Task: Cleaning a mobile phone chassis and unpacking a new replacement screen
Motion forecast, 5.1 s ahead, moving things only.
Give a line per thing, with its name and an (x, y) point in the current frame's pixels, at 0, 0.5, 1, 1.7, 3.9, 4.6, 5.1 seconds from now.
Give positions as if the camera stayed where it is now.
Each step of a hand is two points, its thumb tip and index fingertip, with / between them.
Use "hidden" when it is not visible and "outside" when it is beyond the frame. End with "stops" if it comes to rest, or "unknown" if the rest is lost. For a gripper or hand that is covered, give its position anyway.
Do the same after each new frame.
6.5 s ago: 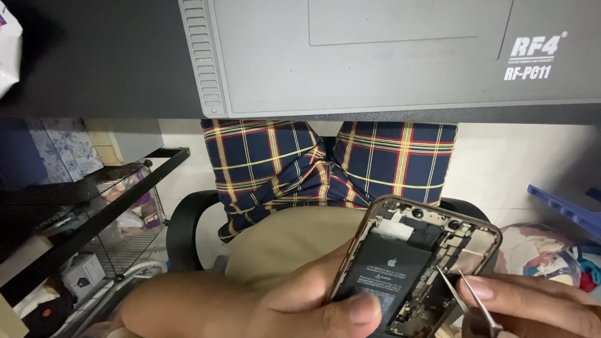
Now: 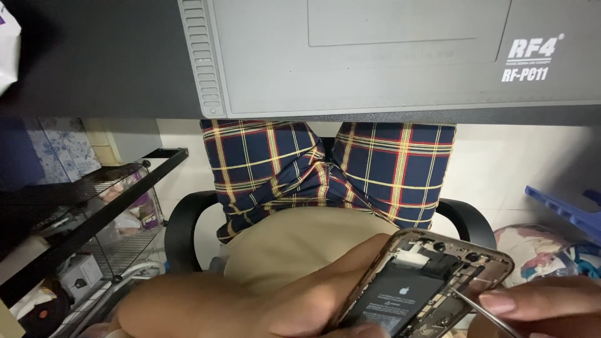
opened phone chassis with battery: hidden hidden (409, 268) (404, 263) (397, 264) (382, 256) (381, 255)
metal tweezers: hidden hidden (492, 295) (487, 289) (473, 289) (475, 270) (478, 270)

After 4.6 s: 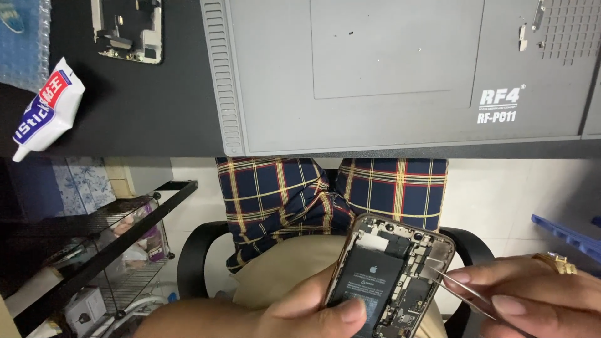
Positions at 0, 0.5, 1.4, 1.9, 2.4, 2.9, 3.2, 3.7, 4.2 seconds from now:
opened phone chassis with battery: (387, 286) (386, 285) (302, 229) (279, 283) outside outside outside outside outside
metal tweezers: (471, 299) (471, 297) hidden hidden outside hidden hidden hidden hidden
small white cleaning cloth: hidden hidden outside (592, 168) outside outside outside outside outside
left hand: (352, 299)/(384, 251) (352, 302)/(385, 251) (298, 216)/(324, 200) (264, 266)/(290, 256) outside outside outside outside outside
right hand: outside/(502, 295) outside/(502, 294) outside (594, 152)/(595, 151) outside outside outside outside outside

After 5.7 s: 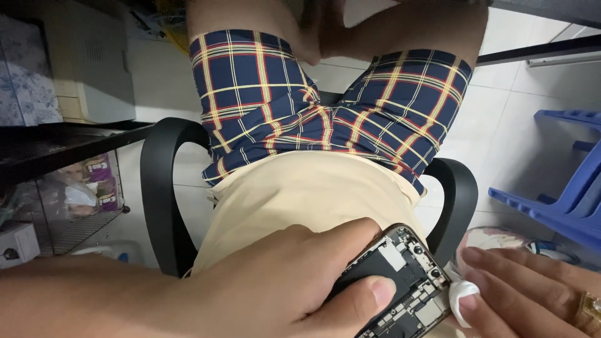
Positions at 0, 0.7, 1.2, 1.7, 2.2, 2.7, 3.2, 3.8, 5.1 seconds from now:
opened phone chassis with battery: (390, 296) (388, 296) (361, 180) (347, 13) (369, 31) (380, 35) (379, 40) outside outside
small white cleaning cloth: (461, 299) (461, 298) (497, 119) hidden hidden hidden hidden hidden outside
left hand: (388, 283)/(358, 283) (387, 282)/(345, 285) (368, 137)/(361, 145) outside outside outside outside outside outside
right hand: outside/(457, 294) outside/(456, 289) (528, 107)/(532, 108) unknown

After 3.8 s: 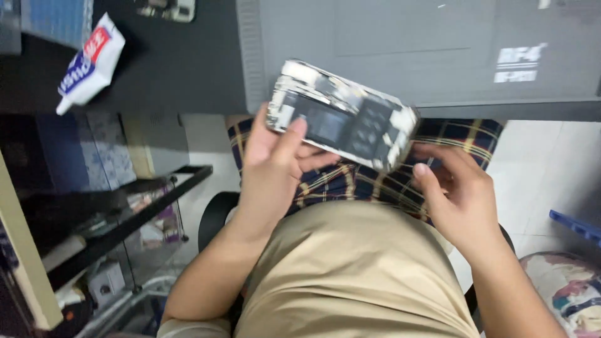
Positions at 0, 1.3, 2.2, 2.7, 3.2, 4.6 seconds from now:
opened phone chassis with battery: (342, 116) (345, 68) (356, 140) (363, 155) (360, 190) (359, 130)
left hand: (305, 123)/(300, 96) (322, 86)/(263, 62) (338, 126)/(342, 115) (350, 141)/(355, 126) (334, 168)/(348, 165) (333, 129)/(346, 110)
right hand: (422, 165)/(419, 150) (419, 162)/(421, 139) (376, 196)/(360, 194) (379, 185)/(378, 194) (381, 219)/(388, 207) (379, 189)/(373, 182)

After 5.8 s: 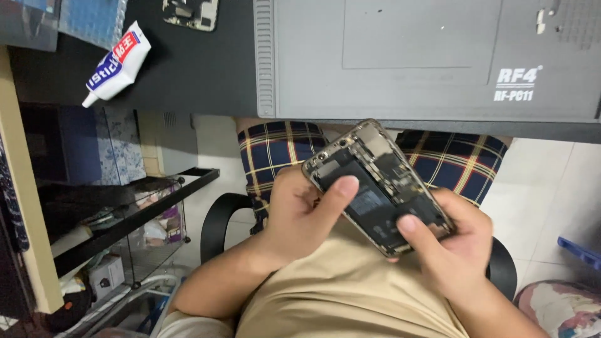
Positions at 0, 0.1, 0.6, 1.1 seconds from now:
opened phone chassis with battery: (378, 188) (380, 196) (377, 178) (355, 119)
left hand: (350, 181)/(323, 212) (353, 189)/(322, 218) (353, 167)/(355, 201) (328, 128)/(329, 140)
right hand: (401, 218)/(407, 221) (405, 225)/(414, 230) (399, 202)/(409, 210) (400, 155)/(386, 152)

